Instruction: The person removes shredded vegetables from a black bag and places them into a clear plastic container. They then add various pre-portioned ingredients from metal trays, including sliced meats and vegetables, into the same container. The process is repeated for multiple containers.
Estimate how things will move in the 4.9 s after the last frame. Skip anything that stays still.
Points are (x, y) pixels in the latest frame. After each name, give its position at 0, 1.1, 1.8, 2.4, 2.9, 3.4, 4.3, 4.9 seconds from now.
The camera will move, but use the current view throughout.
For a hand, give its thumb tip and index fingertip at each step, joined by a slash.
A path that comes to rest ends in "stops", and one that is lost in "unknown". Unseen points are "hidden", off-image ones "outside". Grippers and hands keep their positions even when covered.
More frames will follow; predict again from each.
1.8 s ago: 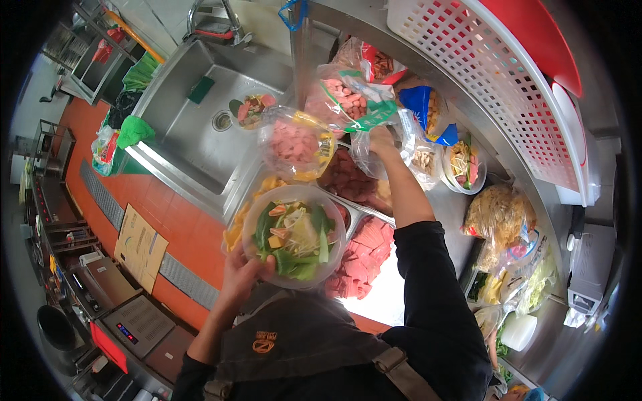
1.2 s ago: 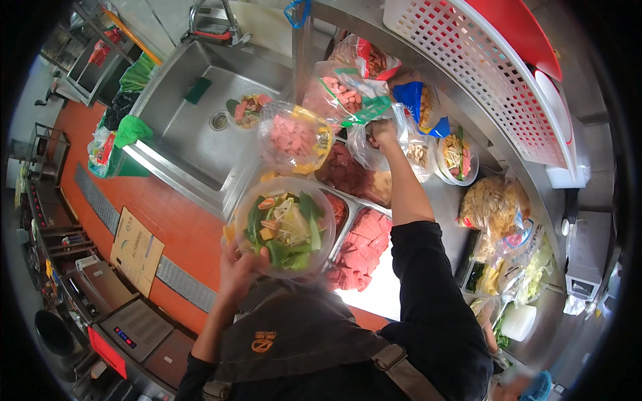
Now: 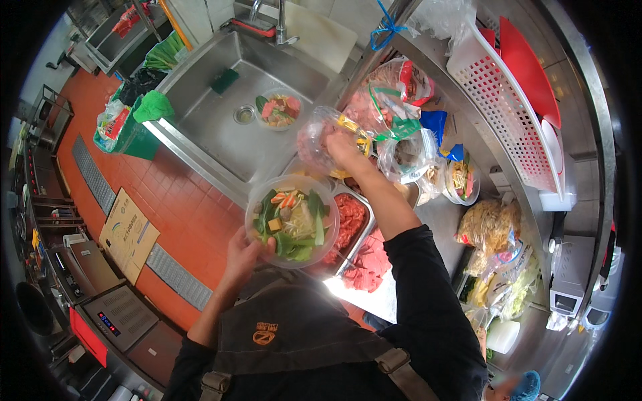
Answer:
clear plastic bowl of greens and sprouts: (292, 221) (298, 205) (285, 217) (292, 230) (306, 234) (315, 240) (328, 222) (308, 231)
small grey meatball: (286, 214) (293, 196) (279, 209) hidden hidden hidden hidden hidden
pink ham slices: hidden (363, 149) (295, 215) (301, 228) (313, 234) (323, 240) (337, 221) (319, 229)
dark liver slices: hidden hidden hidden (379, 191) (380, 187) (388, 193) (362, 222) (317, 252)
left hand: (264, 244)/(265, 225) (268, 226)/(271, 209) (256, 238)/(258, 225) (269, 248)/(266, 236) (278, 250)/(278, 240) (290, 257)/(287, 243) (297, 232)/(301, 216) (281, 247)/(281, 230)
right hand: (332, 145)/(332, 137) (364, 131)/(355, 137) (393, 192)/(390, 193) (379, 181)/(384, 182) (376, 182)/(379, 179) (393, 184)/(390, 186) (356, 224)/(355, 223) (378, 184)/(384, 184)

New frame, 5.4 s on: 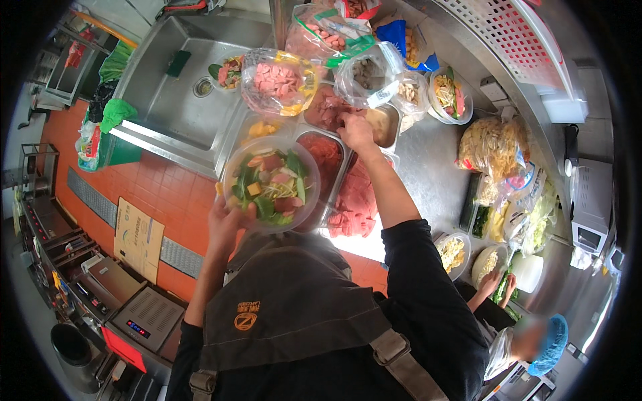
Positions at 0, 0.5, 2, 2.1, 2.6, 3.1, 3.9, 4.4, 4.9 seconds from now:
clear plastic bowl of greens and sprouts: (271, 184) (271, 180) (228, 181) (230, 180) (237, 175) (252, 168) (239, 177) (239, 175) (258, 176)
pink ham slices: (282, 178) (281, 174) (237, 173) (237, 173) (244, 167) hidden hidden hidden hidden
dark liver slices: (285, 205) (285, 200) (244, 198) (245, 196) (252, 190) (267, 187) (255, 192) (255, 191) (273, 196)
red marinated meat piece: hidden hidden (325, 151) (328, 156) (328, 168) (295, 156) (253, 159) (254, 158) hidden
left hand: (244, 208)/(243, 191) (243, 203)/(242, 186) (205, 210)/(206, 196) (206, 208)/(208, 195) (214, 200)/(216, 189) (229, 192)/(229, 175) (215, 201)/(216, 185) (217, 199)/(219, 185) (235, 196)/(235, 180)
right hand: (339, 132)/(342, 121) (343, 121)/(346, 117) (334, 154)/(334, 152) (333, 156)/(334, 153) (325, 161)/(325, 161) (304, 157)/(301, 153) (322, 158)/(320, 149) (335, 139)/(332, 148) (275, 150)/(263, 136)

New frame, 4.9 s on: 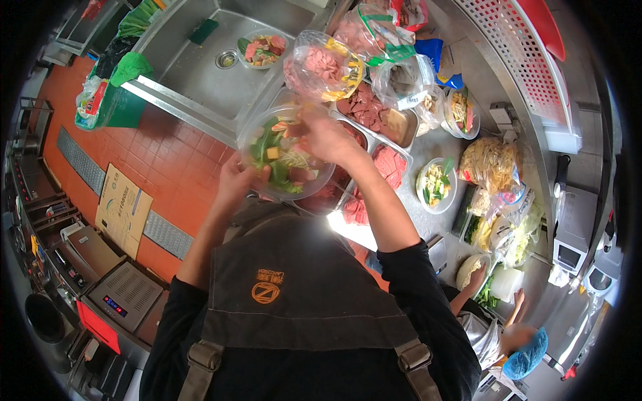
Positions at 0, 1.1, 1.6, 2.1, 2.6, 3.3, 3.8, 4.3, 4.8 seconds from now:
clear plastic bowl of greens and sprouts: (287, 152) (215, 159) (256, 148) (290, 146) (297, 160) (310, 166) (314, 165) (315, 156) (316, 153)
dark liver slices: (299, 174) (233, 175) (269, 170) hidden hidden hidden hidden hidden hidden
red marinated meat piece: hidden (230, 141) (268, 138) (309, 135) (310, 152) (323, 157) (328, 157) (333, 146) (335, 143)
yellow food slice: hidden (289, 111) (243, 133) (262, 137) (278, 142) (293, 145) (299, 145) (304, 137) (305, 135)
pink meat slices: hidden hidden hidden hidden (389, 162) (388, 158) (387, 159) (395, 146) (323, 173)
left hand: (261, 169)/(261, 153) (196, 187)/(195, 176) (231, 165)/(232, 151) (251, 163)/(257, 143) (254, 177)/(262, 159) (265, 179)/(272, 161) (271, 179)/(278, 159) (277, 170)/(283, 153) (279, 166)/(285, 149)
right hand: (312, 129)/(302, 114) (291, 115)/(291, 105) (253, 125)/(253, 112) (269, 157)/(268, 145) (391, 163)/(393, 158) (389, 161)/(390, 157) (389, 159)/(389, 158) (396, 157)/(394, 148) (342, 177)/(343, 168)

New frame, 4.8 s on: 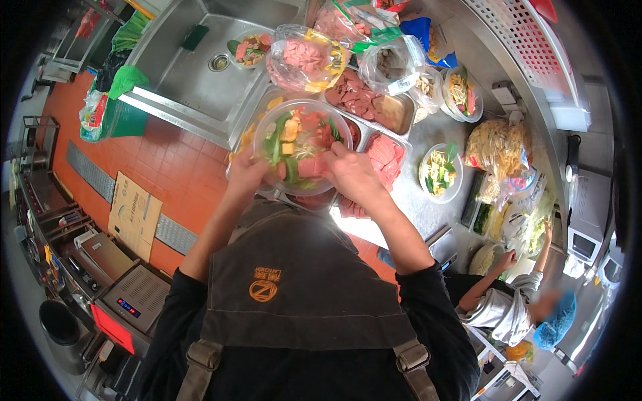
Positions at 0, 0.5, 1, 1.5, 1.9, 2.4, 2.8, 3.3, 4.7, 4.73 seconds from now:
clear plastic bowl of greens and sprouts: (302, 146) (300, 144) (302, 144) (267, 147) (206, 64) (257, 49) (258, 37) stops
clear plastic bowl with bok choy: (440, 172) (440, 172) (440, 172) (440, 172) (440, 172) (440, 172) (440, 172) (440, 172) (363, 128) (364, 128)
red marinated meat piece: (323, 134) (322, 131) (322, 131) (284, 132) hidden hidden hidden hidden hidden hidden
yellow food slice: (291, 129) (287, 127) (288, 127) (248, 135) (194, 66) (244, 49) hidden hidden hidden hidden
pink meat slices: (313, 166) (313, 162) (321, 159) (286, 161) (225, 67) (273, 49) hidden hidden hidden hidden
left hand: (267, 163)/(273, 146) (267, 164)/(273, 147) (268, 165)/(272, 147) (231, 169)/(236, 159) (193, 89)/(192, 89) (254, 68)/(252, 65) (209, 62)/(208, 59) (409, 171)/(409, 159) (316, 151)/(314, 136) (318, 150)/(315, 136)
right hand: (333, 169)/(332, 160) (331, 160)/(332, 155) (370, 128)/(366, 122) (397, 142)/(399, 139) (394, 153)/(394, 146) (378, 199)/(381, 194) (382, 187)/(384, 183) (421, 205)/(423, 198) (411, 93)/(410, 91) (410, 93)/(410, 91)

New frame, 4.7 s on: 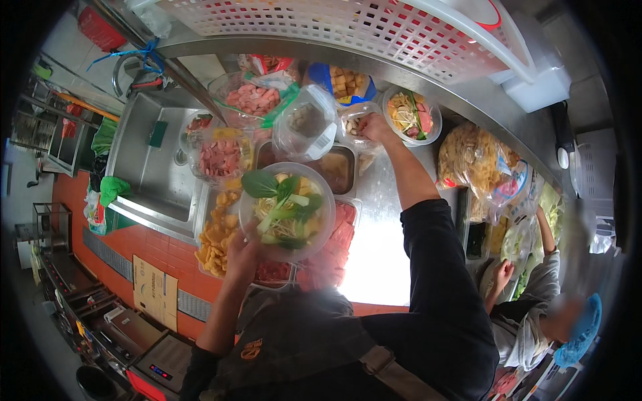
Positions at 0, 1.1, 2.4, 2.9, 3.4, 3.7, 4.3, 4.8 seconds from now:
clear plastic bowl with bok choy: (287, 212) (289, 202) (260, 219) (253, 224) (255, 216) (242, 226) (222, 220) (222, 218)
fried tofu cube: hidden hidden (271, 218) (263, 222) (267, 218) (254, 226) (237, 219) (236, 219)
small grey meatball: hidden hidden hidden hidden (265, 199) (249, 205) (231, 198) (231, 195)
orange and white crab sticks: hidden hidden hidden hidden hidden (286, 69) (271, 73) (258, 237)
left hand: (258, 240)/(256, 223) (262, 234)/(260, 215) (248, 254)/(244, 233) (238, 257)/(234, 239) (238, 250)/(236, 232) (233, 262)/(230, 242) (217, 256)/(214, 238) (217, 254)/(214, 235)
right hand: (359, 133)/(359, 131) (350, 88)/(353, 81) (308, 125)/(313, 119) (311, 117)/(313, 116) (264, 87)/(264, 85) (275, 42)/(282, 32) (269, 68)/(267, 70) (253, 101)/(257, 96)

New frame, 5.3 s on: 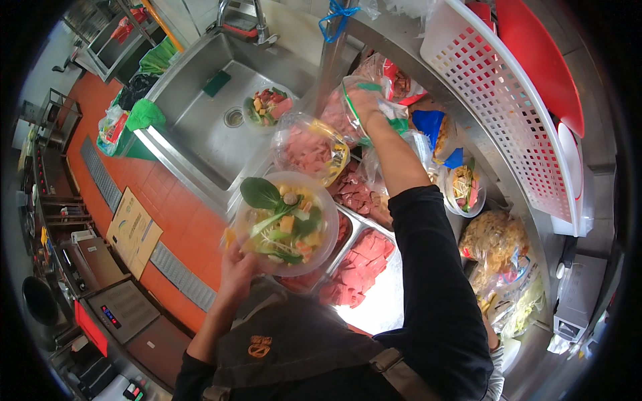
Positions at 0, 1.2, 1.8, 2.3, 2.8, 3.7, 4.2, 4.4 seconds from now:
clear plastic bowl with bok choy: (286, 223) (264, 223) (273, 217) (258, 225) (259, 233) (278, 229) (284, 228) (259, 226)
fried tofu cube: (287, 224) (266, 222) (278, 216) (259, 225) (260, 232) (279, 229) (283, 228) (258, 225)
small grey meatball: (290, 198) (268, 199) (265, 201) (263, 202) (263, 210) (284, 207) (291, 206) (264, 204)
orange and white crab sticks: (304, 249) (281, 248) (290, 243) (272, 249) (275, 257) (291, 253) (295, 255) (274, 252)
small pink sausages: hidden (257, 200) (271, 193) (251, 203) (252, 211) (273, 207) (280, 206) (252, 205)
pink ham slices: hidden (317, 140) (283, 197) (271, 194) (271, 202) (294, 201) (302, 200) (274, 197)
dark liver slices: hidden hidden hidden hidden (350, 182) (365, 196) (297, 237) (273, 233)
left hand: (255, 253)/(256, 231) (237, 252)/(240, 231) (243, 239)/(247, 221) (231, 246)/(233, 231) (233, 253)/(237, 241) (247, 252)/(251, 232) (253, 249)/(258, 232) (232, 249)/(235, 236)
right hand: (348, 99)/(348, 97) (317, 143)/(313, 142) (295, 208)/(284, 196) (358, 187)/(359, 166) (347, 184)/(351, 174) (363, 190)/(355, 189) (381, 201)/(379, 202) (389, 202)/(389, 198)

